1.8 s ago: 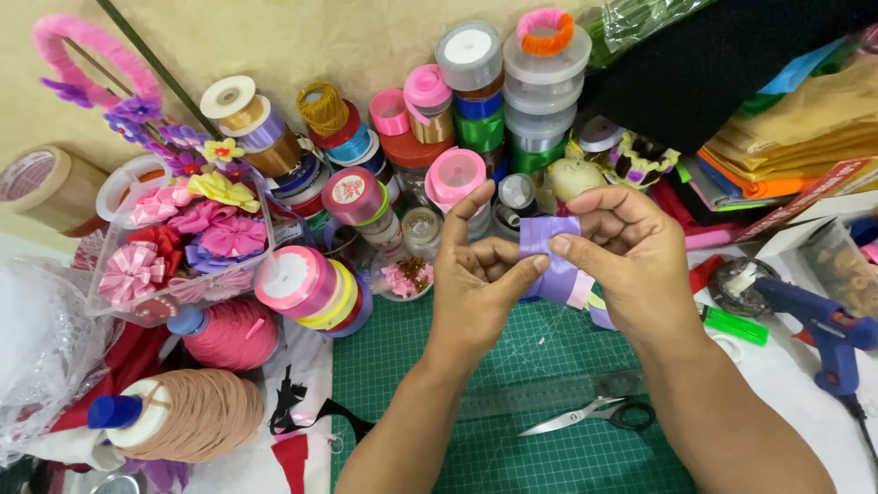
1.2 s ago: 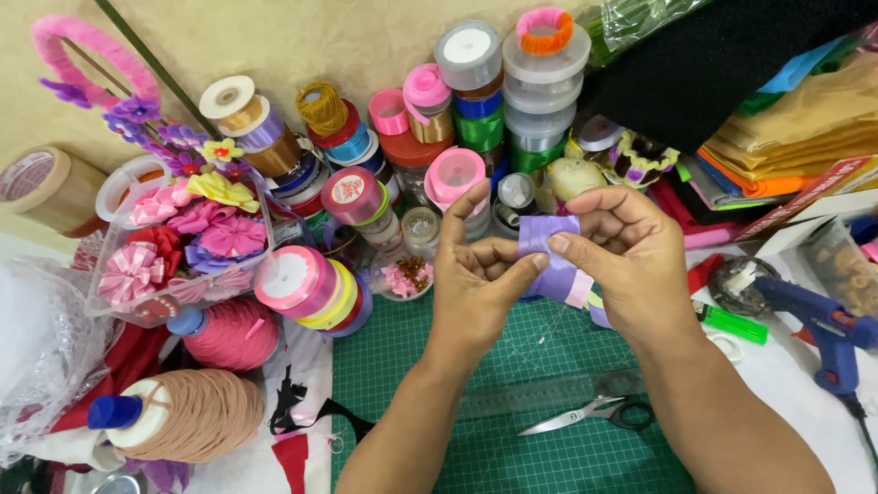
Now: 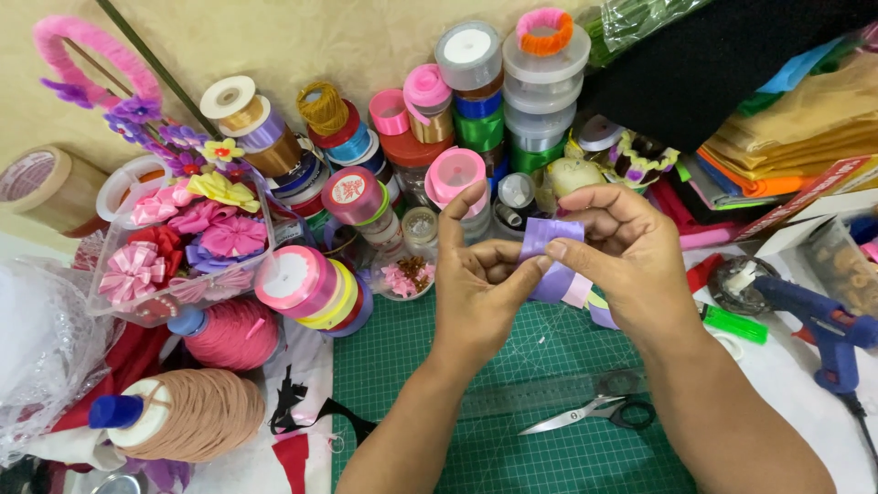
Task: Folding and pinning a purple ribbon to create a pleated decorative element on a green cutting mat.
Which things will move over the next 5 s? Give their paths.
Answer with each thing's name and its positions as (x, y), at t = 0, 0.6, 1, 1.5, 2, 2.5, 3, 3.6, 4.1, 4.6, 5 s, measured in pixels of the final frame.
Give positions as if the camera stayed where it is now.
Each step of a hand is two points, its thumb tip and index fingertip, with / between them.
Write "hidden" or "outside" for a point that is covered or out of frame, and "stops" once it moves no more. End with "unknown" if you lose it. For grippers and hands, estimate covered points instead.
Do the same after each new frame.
folded purple satin ribbon: (550, 259) (558, 264) (557, 261) (550, 262) (542, 254) (528, 251) (422, 247) (369, 263) (354, 272) (381, 277) (397, 254)
left hand: (547, 260)/(482, 190) (553, 261)/(498, 193) (555, 266)/(495, 187) (550, 262)/(484, 183) (541, 257)/(471, 182) (530, 256)/(452, 178) (423, 255)/(308, 193) (369, 271)/(244, 213) (351, 283)/(224, 221) (373, 289)/(254, 215) (393, 261)/(290, 194)
right hand: (545, 248)/(564, 205) (546, 248)/(568, 205) (544, 246)/(568, 204) (548, 250)/(567, 207) (547, 248)/(565, 204) (595, 231)/(618, 180) unknown

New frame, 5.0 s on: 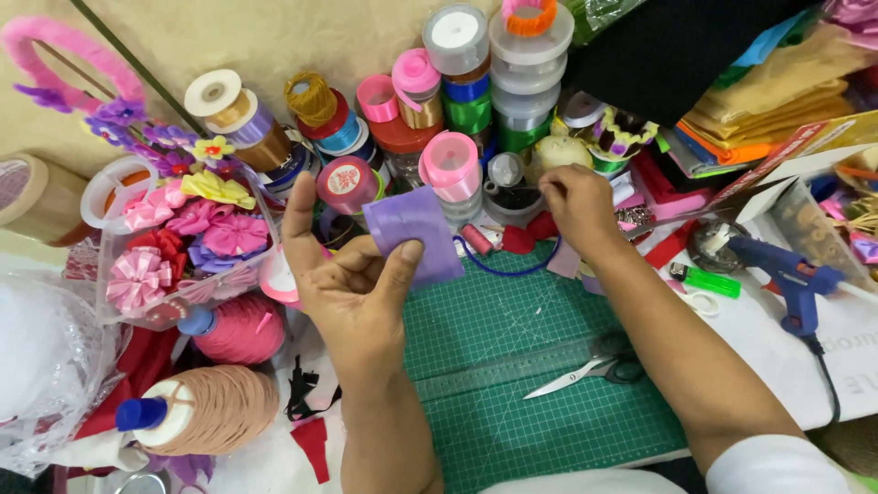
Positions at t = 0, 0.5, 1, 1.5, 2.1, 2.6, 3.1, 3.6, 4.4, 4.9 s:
folded purple satin ribbon: (414, 236) (443, 199) (337, 277) (310, 278) (301, 278) (305, 272) (305, 264) (311, 257) (362, 241) (460, 227)
left hand: (414, 244)/(305, 186) (441, 203)/(351, 150) (329, 289)/(205, 245) (299, 294)/(175, 254) (291, 296)/(169, 256) (297, 289)/(175, 251) (296, 280)/(175, 244) (303, 270)/(186, 234) (364, 252)/(253, 206) (459, 235)/(371, 175)
right hand: (542, 187)/(538, 186) (564, 191)/(562, 190) (539, 196)/(539, 208) (529, 181)/(521, 188) (535, 183)/(514, 173) (533, 181)/(517, 173) (534, 189)/(527, 189) (542, 179)/(540, 187) (560, 198)/(561, 206) (584, 184)/(586, 194)

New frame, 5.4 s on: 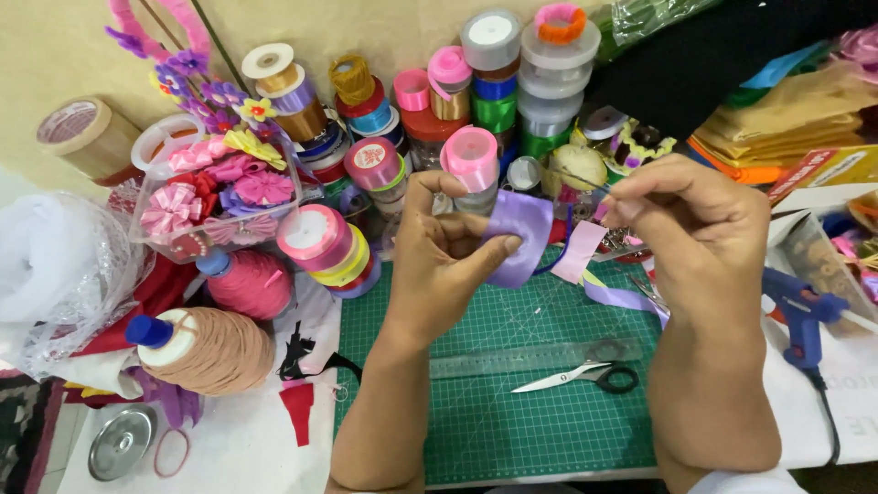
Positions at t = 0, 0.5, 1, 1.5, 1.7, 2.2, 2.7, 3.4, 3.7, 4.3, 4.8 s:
folded purple satin ribbon: (519, 237) (515, 223) (494, 198) (539, 270) (540, 274) (551, 277) (549, 277) (555, 281) stops
black bobby pin: (584, 180) (548, 225) (554, 197) (553, 218) (549, 211) (572, 195) (572, 188) (576, 170) stops
left hand: (515, 243)/(465, 204) (516, 227)/(465, 171) (491, 203)/(435, 165) (538, 271)/(523, 198) (542, 280)/(539, 213) (551, 281)/(555, 208) (547, 281)/(551, 198) (556, 284)/(557, 198) stops
right hand: (621, 201)/(616, 192) (575, 219)/(574, 218) (583, 199)/(568, 189) (584, 212)/(568, 207) (581, 208)/(563, 201) (581, 190)/(583, 160) (584, 182)/(591, 151) (568, 185)/(581, 140) (567, 190)/(576, 138) (564, 194)/(571, 143) (564, 187)/(580, 139)

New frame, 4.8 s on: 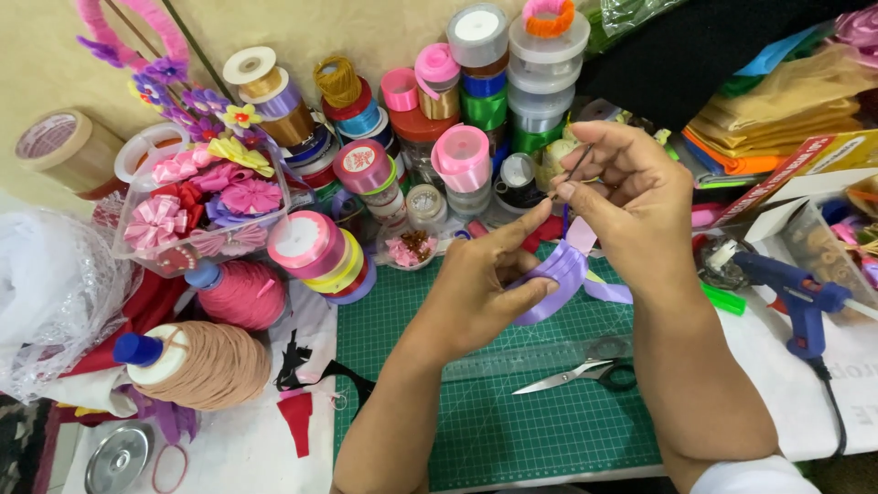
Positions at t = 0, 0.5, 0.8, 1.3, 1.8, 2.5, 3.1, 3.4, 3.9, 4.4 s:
folded purple satin ribbon: (554, 281) (556, 281) (543, 268) (525, 245) (499, 220) (500, 220) (495, 222) (494, 222) (493, 223) (534, 304)
black bobby pin: (573, 167) (572, 170) (585, 171) (577, 180) (524, 222) (519, 219) (514, 222) (514, 223) (512, 212) (566, 252)
left hand: (555, 286)/(550, 200) (556, 287)/(551, 199) (543, 274)/(532, 186) (526, 245)/(478, 149) (502, 221)/(433, 140) (507, 222)/(440, 143) (503, 221)/(434, 141) (501, 221)/(429, 141) (499, 222)/(429, 140) (536, 305)/(533, 172)
right hand: (559, 183)/(573, 133) (559, 186)/(568, 134) (569, 186)/(582, 134) (562, 189)/(585, 141) (532, 224)/(545, 214) (525, 224)/(527, 219) (526, 222)/(525, 219) (523, 222)/(523, 219) (529, 210)/(529, 214) (576, 234)/(570, 224)

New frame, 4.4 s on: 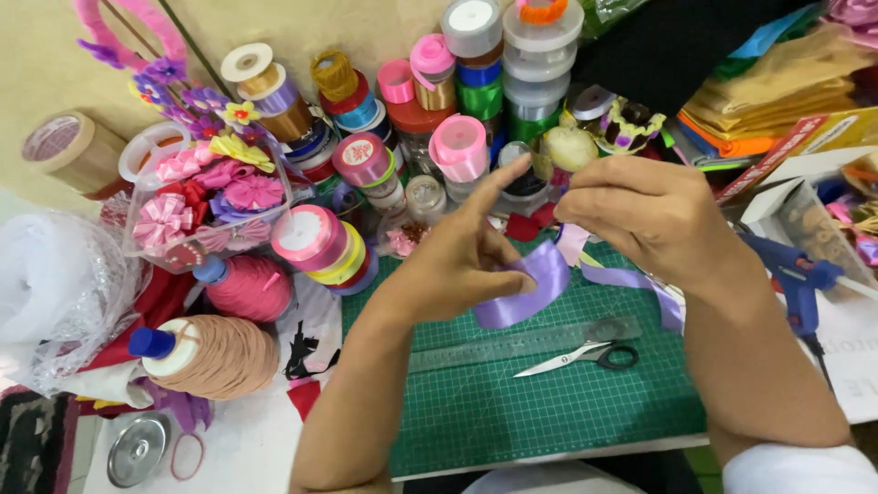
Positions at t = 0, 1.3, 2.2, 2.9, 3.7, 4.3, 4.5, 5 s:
folded purple satin ribbon: (530, 288) (532, 351) (526, 355) (533, 332) (553, 308) (558, 243) (543, 215) (535, 224)
black bobby pin: (558, 236) (555, 333) (556, 341) (557, 308) (566, 286) (557, 221) (533, 192) (517, 194)
left hand: (531, 289)/(526, 160) (543, 348)/(598, 226) (537, 356)/(603, 232) (543, 330)/(579, 210) (556, 311)/(561, 204) (557, 245)/(509, 164) (541, 209)/(481, 170) (527, 206)/(467, 182)
right hand: (567, 219)/(562, 209) (570, 324)/(555, 325) (575, 323)/(551, 330) (578, 263)/(568, 259) (545, 264)/(536, 263) (602, 216)/(563, 212) (542, 256)/(532, 240) (534, 266)/(533, 258)

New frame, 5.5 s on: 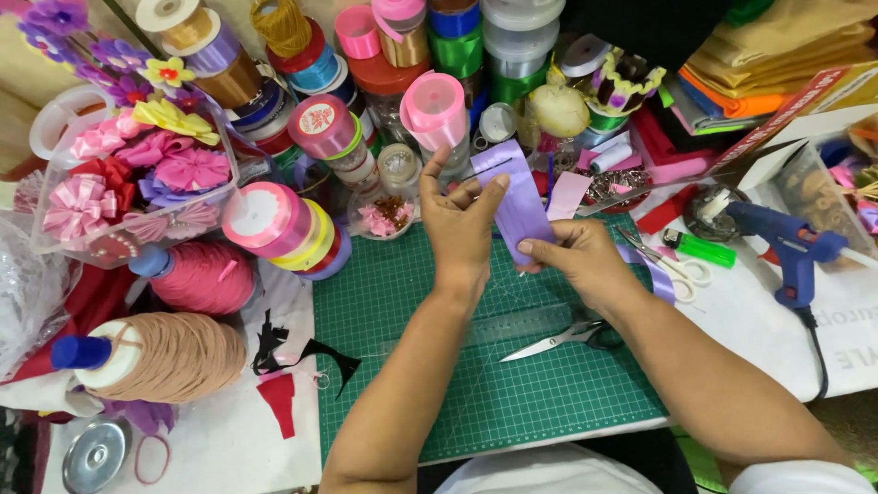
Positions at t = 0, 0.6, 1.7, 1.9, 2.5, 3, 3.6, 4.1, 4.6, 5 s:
folded purple satin ribbon: (516, 202) (481, 227) (476, 231) (475, 230) (473, 229) (490, 226) (501, 231) stops
left hand: (501, 178)/(446, 152) (457, 203)/(399, 176) (438, 207)/(391, 190) (434, 206)/(388, 188) (434, 207)/(389, 191) (471, 224)/(420, 185) (497, 244)/(434, 180) (491, 244)/(430, 186) stops
right hand: (517, 248)/(518, 243) (507, 269)/(511, 268) (504, 270)/(510, 273) (505, 267)/(511, 273) (508, 268)/(512, 271) (515, 259)/(519, 262) (517, 256)/(519, 260) (522, 246)/(523, 248) stops

